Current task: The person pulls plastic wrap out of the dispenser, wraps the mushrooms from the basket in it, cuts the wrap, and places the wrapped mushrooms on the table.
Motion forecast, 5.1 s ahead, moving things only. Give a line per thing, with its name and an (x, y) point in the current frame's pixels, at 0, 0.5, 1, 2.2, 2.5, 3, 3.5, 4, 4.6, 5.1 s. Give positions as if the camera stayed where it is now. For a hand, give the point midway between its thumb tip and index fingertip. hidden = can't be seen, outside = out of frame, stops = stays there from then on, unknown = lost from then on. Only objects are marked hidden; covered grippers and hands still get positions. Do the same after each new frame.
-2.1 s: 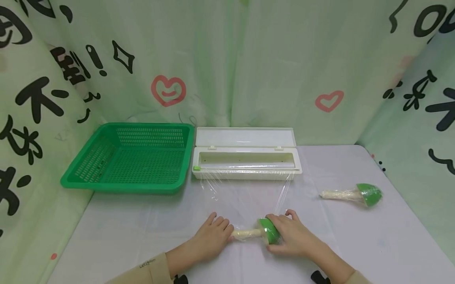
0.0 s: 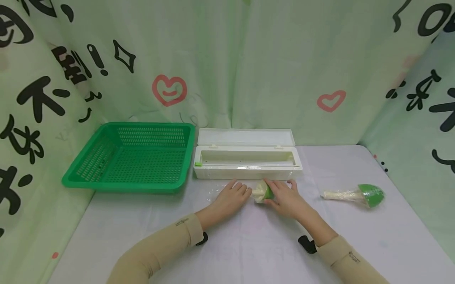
small green slide cutter: (198, 164) (198, 164) (198, 164) hidden hidden hidden hidden (206, 163) (214, 164) (228, 164)
left hand: (251, 190) (250, 185) (239, 174) (210, 165) (208, 164) (207, 165) (211, 164) stops
right hand: (270, 189) (270, 185) (268, 182) (211, 162) (207, 162) (210, 163) (213, 163) (215, 163) (223, 165) (237, 165)

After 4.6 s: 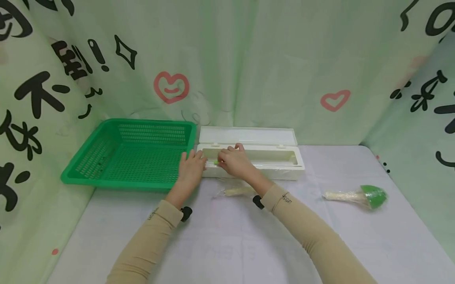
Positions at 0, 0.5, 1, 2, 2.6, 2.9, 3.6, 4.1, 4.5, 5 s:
green-capped toy mushroom: (250, 191) (250, 191) (250, 191) (250, 191) (250, 191) (250, 191) (256, 199) (256, 198) (258, 195) (261, 193)
sheet of clear plastic wrap: (248, 187) (248, 187) (248, 187) (248, 187) (248, 187) (248, 187) (256, 197) (255, 197) (259, 194) (262, 193)
small green slide cutter: (216, 163) (230, 164) (277, 165) (299, 164) stops
left hand: (213, 165) (212, 166) (213, 164) (213, 163) (217, 171) (218, 178) (225, 206) (228, 204) (253, 188) (263, 193)
right hand: (225, 164) (239, 164) (282, 166) (299, 166) (299, 173) (301, 180) (299, 205) (288, 207) (288, 207) (289, 200)

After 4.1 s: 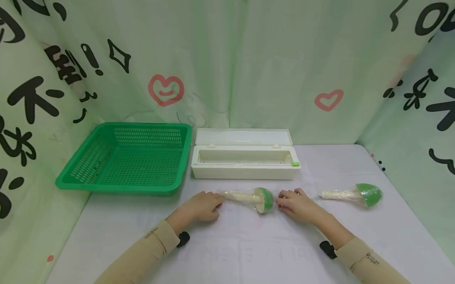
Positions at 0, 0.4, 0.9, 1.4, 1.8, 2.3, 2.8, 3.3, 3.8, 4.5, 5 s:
left hand: (225, 205) (249, 189) (259, 193) (257, 194) (236, 193) (229, 186) (248, 193) (254, 195) (250, 194) stops
right hand: (284, 207) (284, 207) (285, 200) (266, 194) (266, 194) (265, 194) (265, 194) (268, 193) (281, 198) (276, 201) (274, 195)

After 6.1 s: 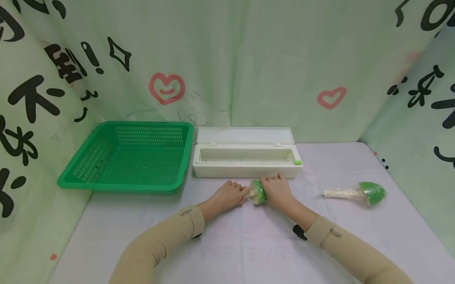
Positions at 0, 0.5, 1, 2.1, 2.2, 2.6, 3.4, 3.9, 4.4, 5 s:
green-capped toy mushroom: (253, 192) (254, 192) (255, 193) (249, 194) (249, 194) (249, 192) (248, 190) (246, 187) (253, 185) (355, 206)
sheet of clear plastic wrap: (254, 192) (255, 192) (256, 193) (249, 194) (249, 194) (249, 192) (248, 190) (246, 187) (253, 185) (355, 206)
left hand: (251, 193) (255, 191) (257, 190) (237, 192) (237, 192) (235, 192) (233, 191) (231, 189) (240, 189) (324, 204)
right hand: (271, 187) (274, 189) (274, 189) (274, 191) (274, 190) (278, 192) (273, 194) (266, 188) (272, 184) (368, 206)

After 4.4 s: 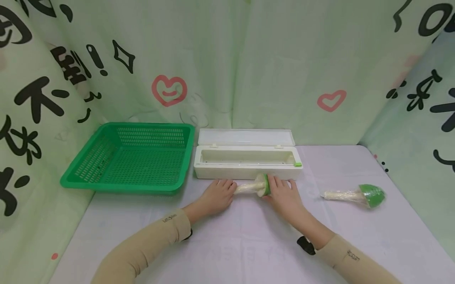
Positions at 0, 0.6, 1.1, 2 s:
green-capped toy mushroom: (254, 186) (355, 208) (377, 218) (373, 218)
sheet of clear plastic wrap: (254, 186) (355, 208) (377, 218) (373, 218)
left hand: (240, 190) (324, 206) (349, 213) (344, 208)
right hand: (272, 186) (368, 208) (394, 221) (389, 217)

